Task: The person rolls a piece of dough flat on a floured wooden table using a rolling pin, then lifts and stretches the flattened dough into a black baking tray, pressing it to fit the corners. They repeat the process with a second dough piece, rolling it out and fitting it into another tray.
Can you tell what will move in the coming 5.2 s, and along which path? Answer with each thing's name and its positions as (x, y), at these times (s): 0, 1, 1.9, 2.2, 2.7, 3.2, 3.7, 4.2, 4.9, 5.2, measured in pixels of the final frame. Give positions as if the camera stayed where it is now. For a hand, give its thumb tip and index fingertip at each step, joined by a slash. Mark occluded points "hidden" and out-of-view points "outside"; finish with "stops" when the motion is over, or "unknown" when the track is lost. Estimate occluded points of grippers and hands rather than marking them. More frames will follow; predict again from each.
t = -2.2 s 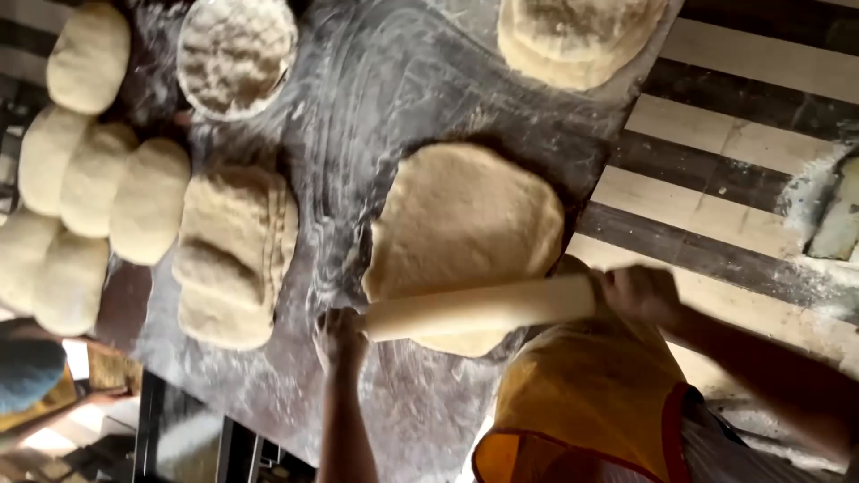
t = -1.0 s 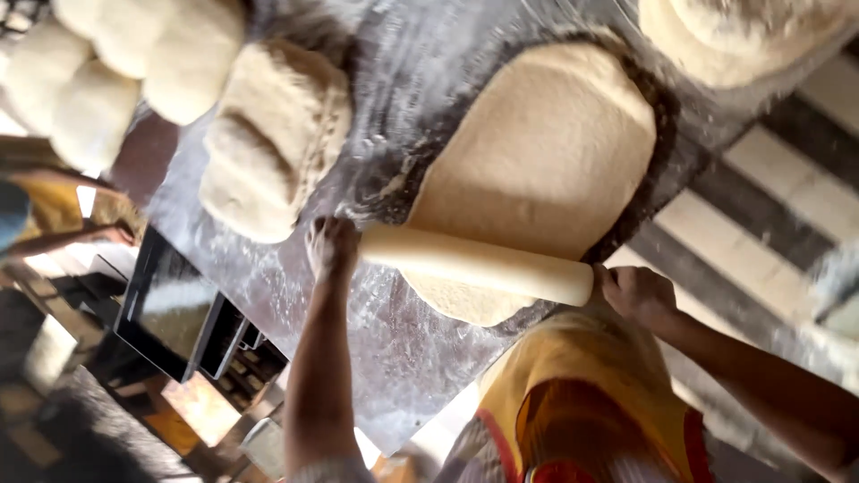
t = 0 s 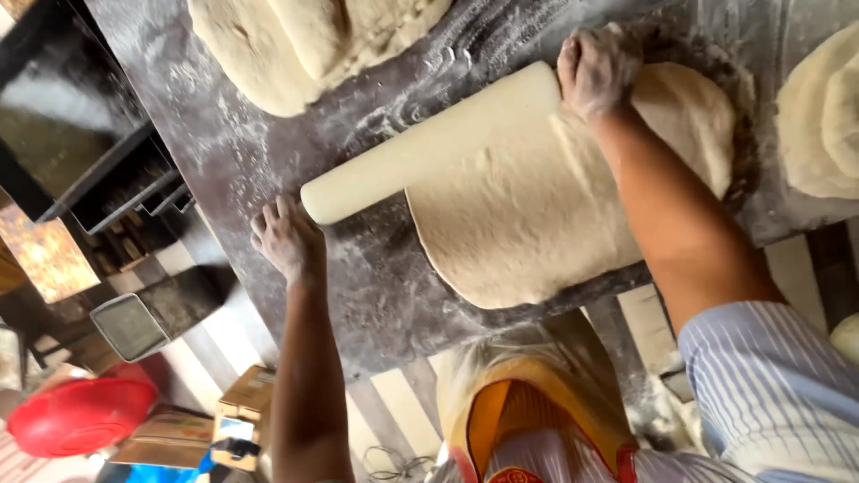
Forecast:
cream rolling pin: (431, 142) (602, 231) (617, 198) (617, 305) (561, 301) (433, 169) (506, 326) (439, 240) (527, 238) (586, 259)
flat oblong dough sheet: (564, 190) (586, 219) (610, 205) (584, 220) (571, 207) (564, 220) (567, 224) (557, 223) (548, 245) (550, 232)
left hand: (298, 216)/(286, 205) (456, 265)/(454, 259) (468, 231)/(462, 233) (481, 368)/(480, 353) (441, 368)/(436, 365) (304, 241)/(293, 232) (383, 384)/(380, 374) (316, 289)/(312, 287) (390, 291)/(386, 273) (444, 310)/(447, 300)
right hand: (572, 65)/(572, 57) (740, 175)/(751, 189) (761, 136)/(761, 145) (729, 230)/(736, 235) (658, 216)/(665, 220) (557, 79)/(561, 71) (621, 244)/(627, 243) (562, 160)/(570, 159) (678, 165)/(693, 174) (734, 179)/(748, 190)

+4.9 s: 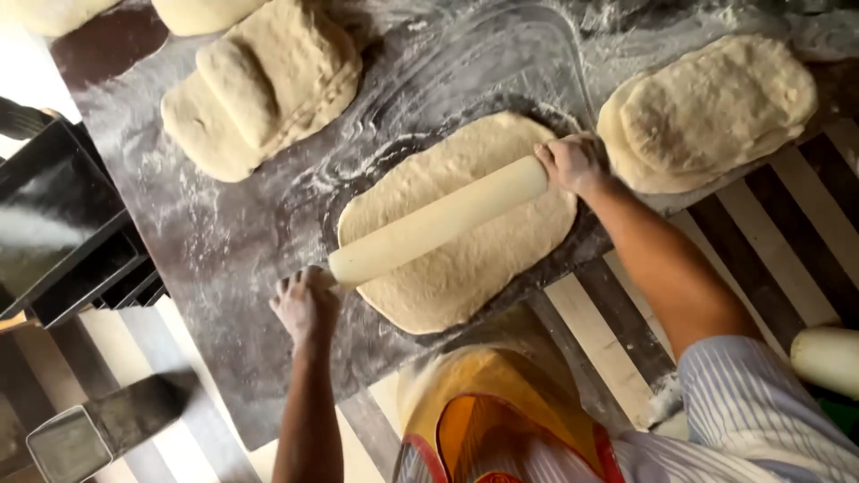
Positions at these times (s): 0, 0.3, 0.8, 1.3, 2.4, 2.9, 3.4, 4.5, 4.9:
cream rolling pin: (439, 221) (491, 233) (474, 134) (518, 219) (404, 157) (454, 301) (447, 280) (421, 260) (396, 249)
flat oblong dough sheet: (456, 224) (458, 217) (491, 181) (503, 214) (468, 190) (475, 207) (485, 201) (505, 182) (472, 183)
left hand: (326, 288)/(321, 273) (378, 298)/(381, 291) (353, 182)/(345, 179) (393, 240)/(386, 243) (259, 218)/(251, 196) (322, 345)/(314, 338) (331, 204)/(327, 196) (304, 167)/(303, 157) (249, 289)/(244, 288)
right hand: (537, 148)/(551, 155) (581, 156)/(594, 165) (592, 62)/(593, 67) (627, 172)/(627, 169) (507, 75)/(513, 68) (566, 250)/(573, 257) (564, 315)/(561, 336) (537, 308)/(527, 319) (528, 193)/(543, 215)

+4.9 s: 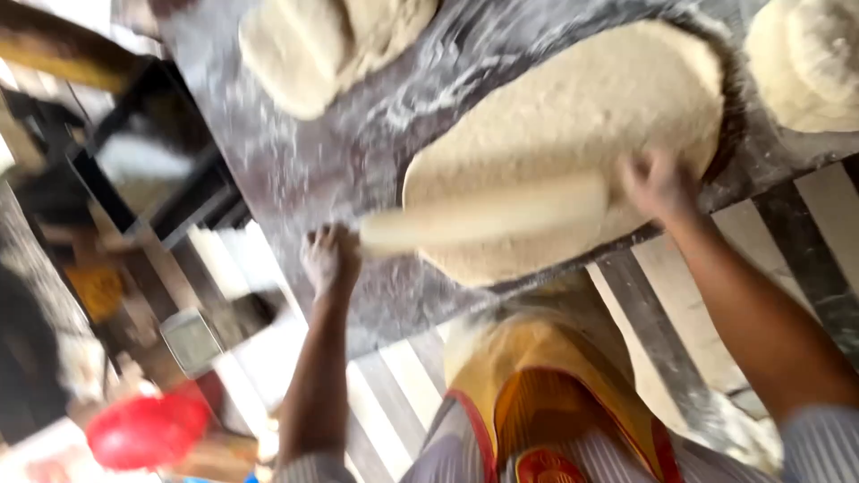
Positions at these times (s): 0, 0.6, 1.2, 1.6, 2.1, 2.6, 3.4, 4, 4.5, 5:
cream rolling pin: (483, 216) (471, 226) (503, 272) (503, 279) (335, 298) (336, 306) (330, 286) stops
flat oblong dough sheet: (564, 152) (550, 176) (550, 144) (553, 142) (550, 155) (553, 171) (554, 156) (475, 207) (495, 208) (502, 204)
left hand: (356, 247)/(351, 245) (358, 289)/(349, 290) (386, 336)/(382, 322) (393, 333)/(392, 322) (371, 393)/(366, 404) (384, 401)/(373, 403) (482, 216)/(474, 217) (391, 289)/(386, 277) (403, 290)/(389, 276) (410, 255)/(379, 235)
right hand: (625, 161)/(639, 185) (595, 115)/(601, 126) (634, 188)/(645, 199) (648, 176)/(653, 185) (636, 148)/(692, 122) (692, 133)/(687, 130) (666, 126)/(644, 123) (573, 178)/(558, 175) (601, 191)/(615, 165) (467, 244)/(460, 198)

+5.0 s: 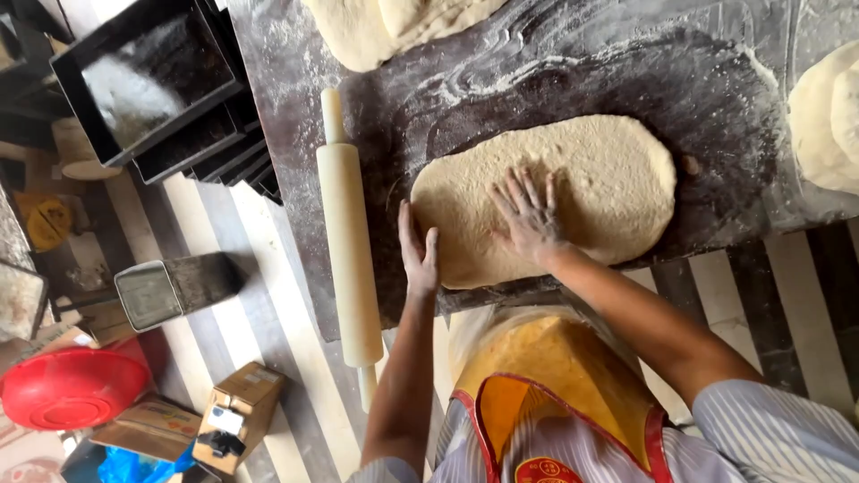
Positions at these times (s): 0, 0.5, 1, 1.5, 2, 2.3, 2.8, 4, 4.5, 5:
cream rolling pin: (350, 255) (350, 255) (350, 255) (350, 255) (350, 255) (350, 255) (383, 240) (542, 248) (508, 93) (528, 259)
flat oblong dough sheet: (542, 200) (536, 191) (569, 186) (604, 147) (622, 151) (629, 168) (629, 168) (562, 182) (565, 161) (558, 161)
left hand: (435, 231)/(407, 205) (494, 222)/(480, 181) (688, 134)/(671, 88) (702, 116)/(681, 74) (656, 145)/(634, 114) (497, 281)/(472, 273) (424, 344)/(379, 345) (406, 283)/(405, 273) (358, 116)/(353, 127) (395, 287)/(394, 282)
right hand: (491, 233)/(495, 184) (530, 202)/(541, 158) (708, 158)/(703, 131) (726, 169)/(733, 138) outside outside unknown

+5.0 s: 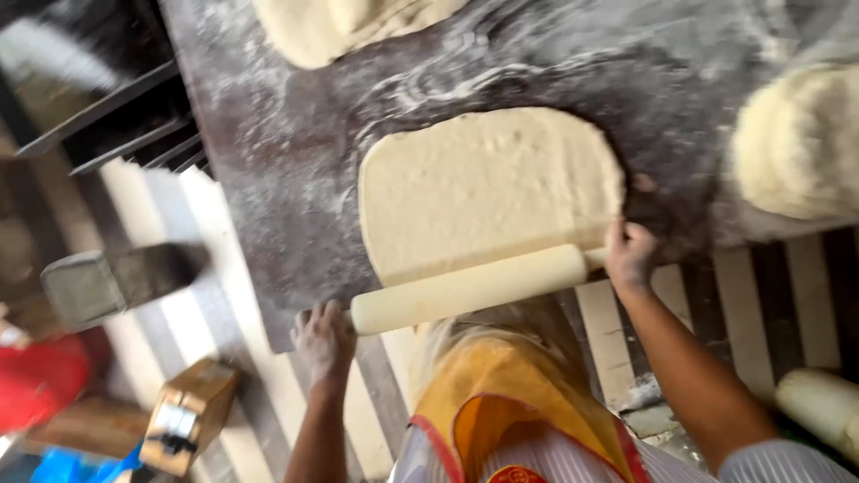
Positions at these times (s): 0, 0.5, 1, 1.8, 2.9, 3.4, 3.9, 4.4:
cream rolling pin: (468, 288) (496, 219) (509, 161) (490, 277) (476, 298) (436, 293) (378, 172) (426, 300)
flat oblong dough sheet: (491, 201) (479, 202) (504, 164) (546, 226) (562, 199) (512, 202) (511, 201) (539, 200)
left hand: (342, 316)/(342, 311) (357, 227)/(352, 237) (343, 186)/(339, 186) (381, 168)/(391, 165) (350, 203)/(351, 190) (296, 291)/(292, 276) (242, 235)/(234, 224) (290, 299)/(278, 290)
right hand: (622, 213)/(626, 240) (649, 170)/(651, 195) (688, 102)/(684, 138) (584, 346)/(577, 367) (580, 338)/(581, 354) (577, 247)/(584, 266) (519, 84)/(520, 87) (572, 269)/(574, 280)

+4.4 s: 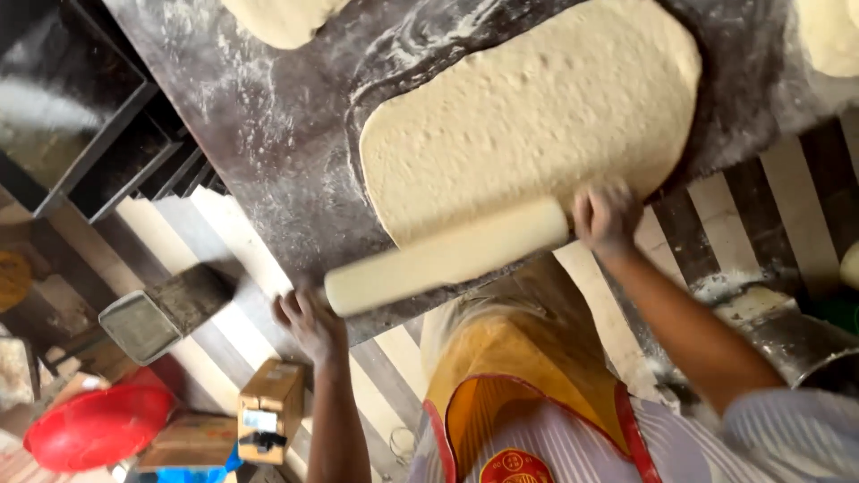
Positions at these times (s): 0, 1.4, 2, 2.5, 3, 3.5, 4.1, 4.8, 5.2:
cream rolling pin: (447, 256) (425, 98) (551, 216) (511, 28) (611, 217) (502, 197) (406, 88) (461, 266) (494, 167)
flat oblong dough sheet: (530, 130) (500, 136) (494, 151) (509, 134) (536, 132) (544, 120) (522, 136) (514, 125) (500, 132)
left hand: (322, 292)/(308, 286) (290, 186)/(286, 173) (412, 279)/(415, 265) (358, 106)/(352, 87) (466, 290)/(465, 280) (356, 253)/(352, 245) (263, 156)/(247, 152) (324, 288)/(327, 275) (345, 208)/(342, 192)
right hand: (580, 193)/(585, 203) outside/(567, 1) (673, 127)/(685, 146) outside (720, 123)/(731, 135) (622, 119)/(642, 130) outside/(552, 5) (600, 208)/(614, 219) (641, 105)/(653, 126)

